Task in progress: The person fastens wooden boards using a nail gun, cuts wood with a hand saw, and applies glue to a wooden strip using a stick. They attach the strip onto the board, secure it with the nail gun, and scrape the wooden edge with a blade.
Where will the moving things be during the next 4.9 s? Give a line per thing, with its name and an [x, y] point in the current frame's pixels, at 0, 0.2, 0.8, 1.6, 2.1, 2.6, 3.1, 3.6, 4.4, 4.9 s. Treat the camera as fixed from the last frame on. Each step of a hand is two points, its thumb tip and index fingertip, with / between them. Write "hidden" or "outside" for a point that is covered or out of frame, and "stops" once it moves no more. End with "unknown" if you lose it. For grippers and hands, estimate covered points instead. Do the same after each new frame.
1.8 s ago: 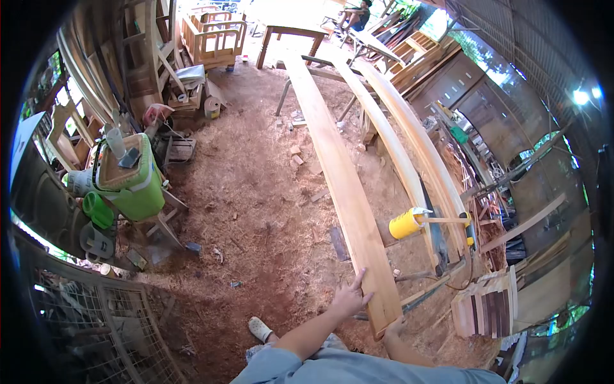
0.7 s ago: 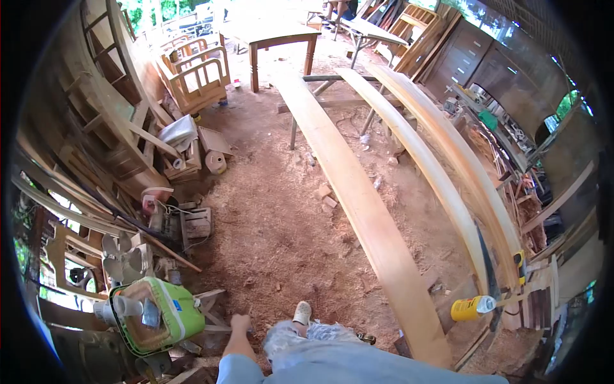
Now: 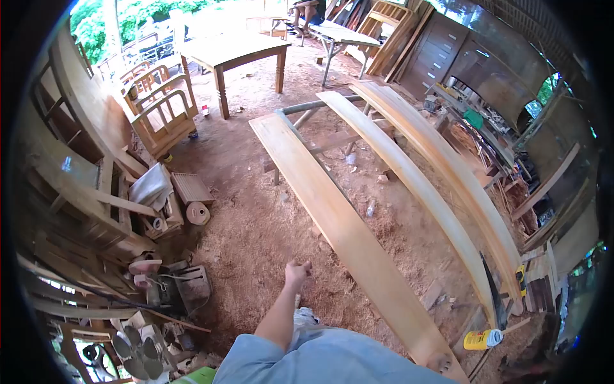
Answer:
long wide wooden board: [353, 240] [353, 240] [363, 249] [362, 256] [361, 252] [348, 258] [344, 293] [375, 253] [444, 297] [360, 317]
left hand: [308, 259]/[306, 263] [287, 245]/[288, 251] [328, 242]/[333, 252] [328, 220]/[332, 216] [326, 218]/[330, 215] [322, 223]/[328, 229] [328, 248]/[345, 258] [367, 220]/[392, 226] [414, 306]/[400, 290] [371, 295]/[358, 271]
right hand: [444, 341]/[446, 345] [436, 330]/[442, 335] [418, 291]/[427, 286] [409, 296]/[424, 296] [408, 298]/[420, 298] [407, 288]/[408, 293] [376, 307]/[383, 315] [418, 315]/[419, 326] [505, 368]/[511, 345] [434, 383]/[433, 373]

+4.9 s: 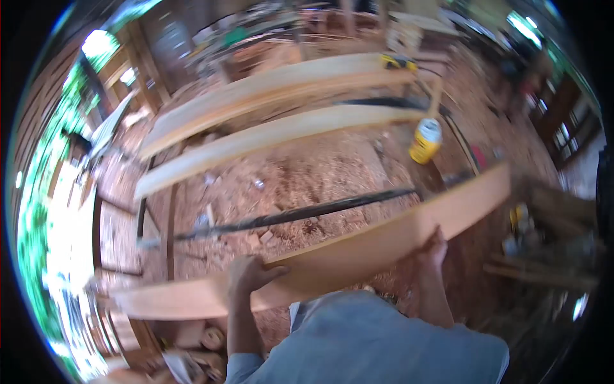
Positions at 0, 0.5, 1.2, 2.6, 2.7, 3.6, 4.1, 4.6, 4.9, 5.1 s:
long wide wooden board: [321, 269] [349, 229] [372, 224] [436, 198] stops
left hand: [283, 270]/[259, 269] [273, 231]/[269, 219] [349, 221]/[348, 200] unknown
right hand: [440, 223]/[430, 216] [391, 224]/[390, 225] [371, 307]/[373, 307] unknown

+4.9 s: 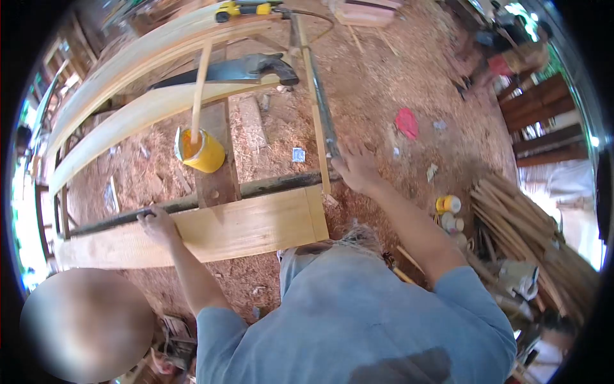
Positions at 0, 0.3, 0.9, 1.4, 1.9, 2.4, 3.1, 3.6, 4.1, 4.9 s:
short wooden glue stick: [200, 91] [200, 91] [200, 91] [200, 91] [200, 91] [200, 91] [233, 68] [210, 88] [251, 108] [330, 236]
left hand: [155, 201]/[148, 211] [202, 207]/[191, 214] [337, 182]/[324, 183] [302, 285]/[300, 287] [335, 198]/[332, 206] [333, 207]/[323, 206] [340, 295]/[342, 295] [228, 284]/[225, 284] [171, 217]/[166, 215] [184, 185]/[172, 196]
right hand: [331, 165]/[335, 145] [325, 210]/[308, 190] [365, 196]/[363, 198] [371, 159]/[371, 163] [333, 138]/[330, 141] [211, 104]/[191, 96] [240, 62]/[232, 64] [204, 103]/[203, 99] [250, 106]/[254, 96] [335, 251]/[332, 237]

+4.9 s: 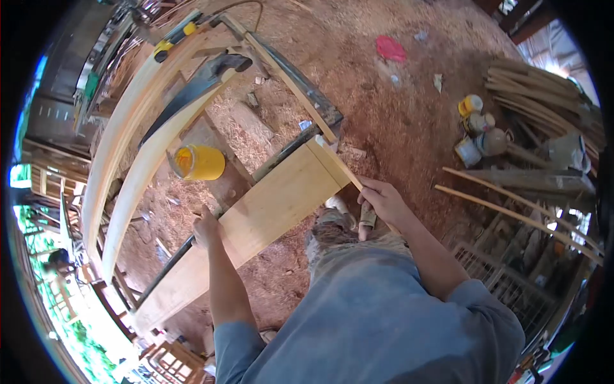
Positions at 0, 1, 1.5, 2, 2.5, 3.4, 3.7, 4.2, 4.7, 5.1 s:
short wooden glue stick: [352, 178] [342, 181] [345, 186] [348, 193] [356, 200] [364, 204] [359, 207] [365, 204] [357, 205] [360, 208]
right hand: [364, 190]/[356, 178] [352, 193]/[348, 181] [352, 198]/[347, 184] [357, 206]/[354, 189] [364, 216]/[361, 198] [372, 219]/[368, 202] [366, 220]/[363, 201] [373, 221]/[370, 203] [364, 221]/[360, 201] [367, 223]/[365, 204]

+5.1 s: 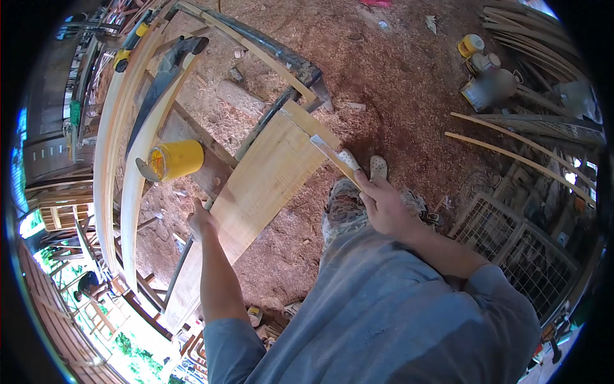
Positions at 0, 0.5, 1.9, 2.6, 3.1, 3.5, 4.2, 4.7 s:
short wooden glue stick: [353, 176] [352, 175] [320, 214] [323, 206] [314, 199] [314, 196] [371, 88] [374, 104]
left hand: [198, 194]/[200, 212] [198, 194]/[206, 210] [213, 197]/[219, 208] [214, 198]/[219, 208] [212, 195]/[218, 206] [211, 191]/[215, 203] [203, 193]/[206, 202] [223, 178]/[215, 184]
right hand: [365, 192]/[358, 170] [354, 183]/[353, 164] [322, 219]/[316, 219] [329, 211]/[317, 211] [314, 214]/[325, 197] [327, 217]/[323, 190] [389, 100]/[381, 89] [388, 108]/[376, 99]

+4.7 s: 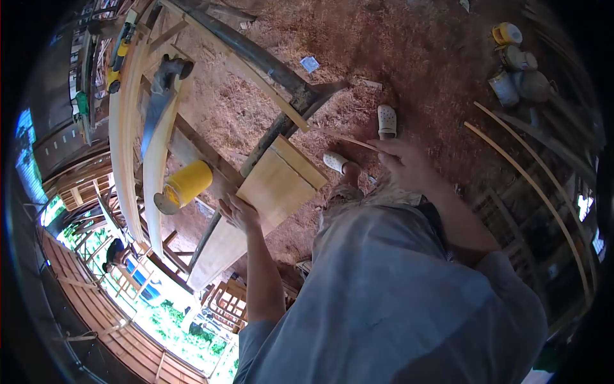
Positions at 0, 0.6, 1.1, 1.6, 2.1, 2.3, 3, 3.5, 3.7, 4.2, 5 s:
short wooden glue stick: [369, 146] [349, 159] [296, 104] [259, 50] [255, 25] [231, 23] [219, 19] [226, 19] [228, 27] [259, 36] [151, 199]
long thin wooden strip: [245, 67] [245, 67] [245, 67] [245, 67] [227, 48] [231, 44] [241, 57] [249, 68] [254, 64] [271, 45] [205, 187]
left hand: [232, 193]/[226, 191] [232, 194]/[233, 192] [234, 197]/[237, 200] [296, 113]/[288, 120] [312, 119]/[310, 121] [313, 117]/[310, 115] [325, 121]/[319, 116] [322, 122]/[314, 117] [327, 122]/[320, 116] [395, 144]/[387, 136] [277, 202]/[281, 175]
right hand: [383, 152]/[374, 138] [369, 163]/[364, 152] [319, 127]/[313, 103] [283, 46]/[286, 45] [285, 21]/[289, 20] [255, 34]/[258, 31] [234, 26]/[236, 29] [249, 22]/[252, 24] [250, 29]/[255, 30] [265, 53]/[273, 51] [179, 214]/[186, 216]

